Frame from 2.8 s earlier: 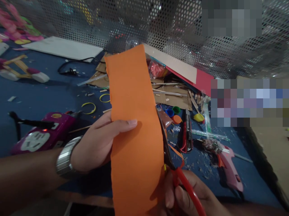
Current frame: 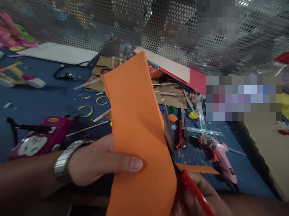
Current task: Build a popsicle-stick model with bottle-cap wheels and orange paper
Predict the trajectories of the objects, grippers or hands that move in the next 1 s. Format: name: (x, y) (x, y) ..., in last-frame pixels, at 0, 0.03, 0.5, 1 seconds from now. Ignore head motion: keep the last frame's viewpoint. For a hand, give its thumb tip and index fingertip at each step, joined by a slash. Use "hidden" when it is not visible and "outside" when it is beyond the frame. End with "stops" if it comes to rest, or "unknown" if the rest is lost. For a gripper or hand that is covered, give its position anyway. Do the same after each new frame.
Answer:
right hand: (185, 193)/(175, 207) (184, 192)/(175, 208) (185, 193)/(177, 214) (180, 187)/(174, 205)

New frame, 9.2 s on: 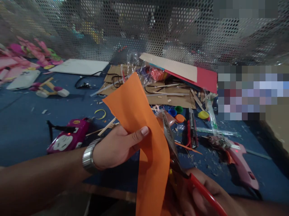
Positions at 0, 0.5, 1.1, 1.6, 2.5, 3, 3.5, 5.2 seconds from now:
left hand: (152, 129)/(157, 129) (153, 129)/(158, 127) (152, 128)/(158, 129) (153, 128)/(158, 125) (149, 126)/(152, 119) (148, 126)/(151, 117) (149, 128)/(153, 121) (152, 131)/(155, 125)
right hand: (193, 194)/outside (192, 195)/outside (191, 199)/outside (193, 199)/outside (192, 194)/outside (189, 191)/outside (190, 188)/(189, 213) (190, 189)/(188, 209)

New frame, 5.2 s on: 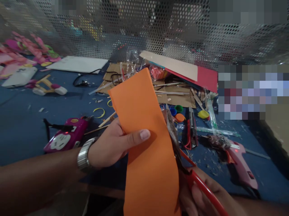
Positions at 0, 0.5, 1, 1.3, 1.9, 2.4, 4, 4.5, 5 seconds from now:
orange paper strip: (147, 143) (147, 143) (143, 144) (143, 144) (143, 143) (143, 144) (147, 147) (149, 155) (162, 168)
red-handled scissors: (184, 168) (183, 168) (178, 168) (178, 168) (178, 167) (178, 168) (180, 163) (182, 161) (181, 164)
left hand: (153, 130)/(155, 125) (153, 130)/(155, 125) (148, 129)/(152, 120) (148, 128)/(153, 119) (148, 129)/(154, 119) (147, 129)/(155, 119) (151, 133)/(156, 122) (138, 116)/(145, 98) (151, 118)/(120, 53)
right hand: (189, 189)/(188, 209) (189, 187)/(187, 212) (187, 185)/outside (184, 184)/(186, 215) (185, 184)/outside (185, 186)/(185, 214) (191, 193)/outside (189, 180)/(183, 213) (171, 199)/(172, 174)

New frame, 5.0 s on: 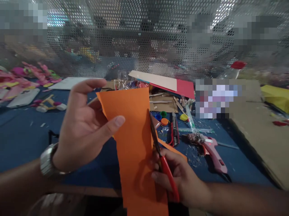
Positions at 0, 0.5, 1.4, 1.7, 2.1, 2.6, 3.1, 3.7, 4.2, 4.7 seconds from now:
orange paper strip: (133, 147) (130, 147) (128, 152) (127, 156) (126, 156) (127, 157) (129, 157) (128, 157) (129, 157) (130, 159)
red-handled scissors: (160, 156) (158, 158) (158, 163) (158, 162) (159, 161) stops
left hand: (126, 119)/(107, 87) (125, 109)/(136, 77) (137, 122)/(148, 109) (138, 101)/(144, 84) (138, 127)/(153, 115) (139, 129)/(153, 116) (138, 127)/(149, 123) (135, 127)/(149, 121) stops
right hand: (151, 182)/(154, 165) (150, 179)/(153, 169) (162, 187)/(151, 181) (161, 179)/(155, 181) (160, 173)/(153, 176) (160, 172)/(154, 179) (158, 171)/(156, 183) (159, 169)/(156, 181) (159, 167)/(157, 182) (157, 168)/(160, 168)

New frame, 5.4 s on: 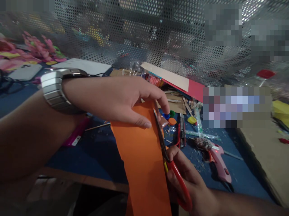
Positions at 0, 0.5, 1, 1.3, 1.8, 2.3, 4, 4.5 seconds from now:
orange paper strip: (142, 156) (143, 156) (145, 154) (147, 156) (145, 161) (144, 165) hidden (122, 103)
red-handled scissors: (168, 160) (169, 160) (169, 161) (169, 163) (171, 164) (171, 163) (171, 154) (167, 153)
left hand: (152, 124)/(168, 115) (151, 114)/(163, 99) (150, 108)/(161, 99) (150, 111)/(161, 107) (153, 116)/(166, 103) (156, 125)/(170, 108) unknown
right hand: (167, 168)/(170, 166) (167, 170)/(171, 166) (167, 171)/(169, 167) (168, 175)/(168, 167) (179, 191)/(167, 167) (171, 176)/(168, 165) (171, 165)/(169, 159) (165, 161)/(166, 158)

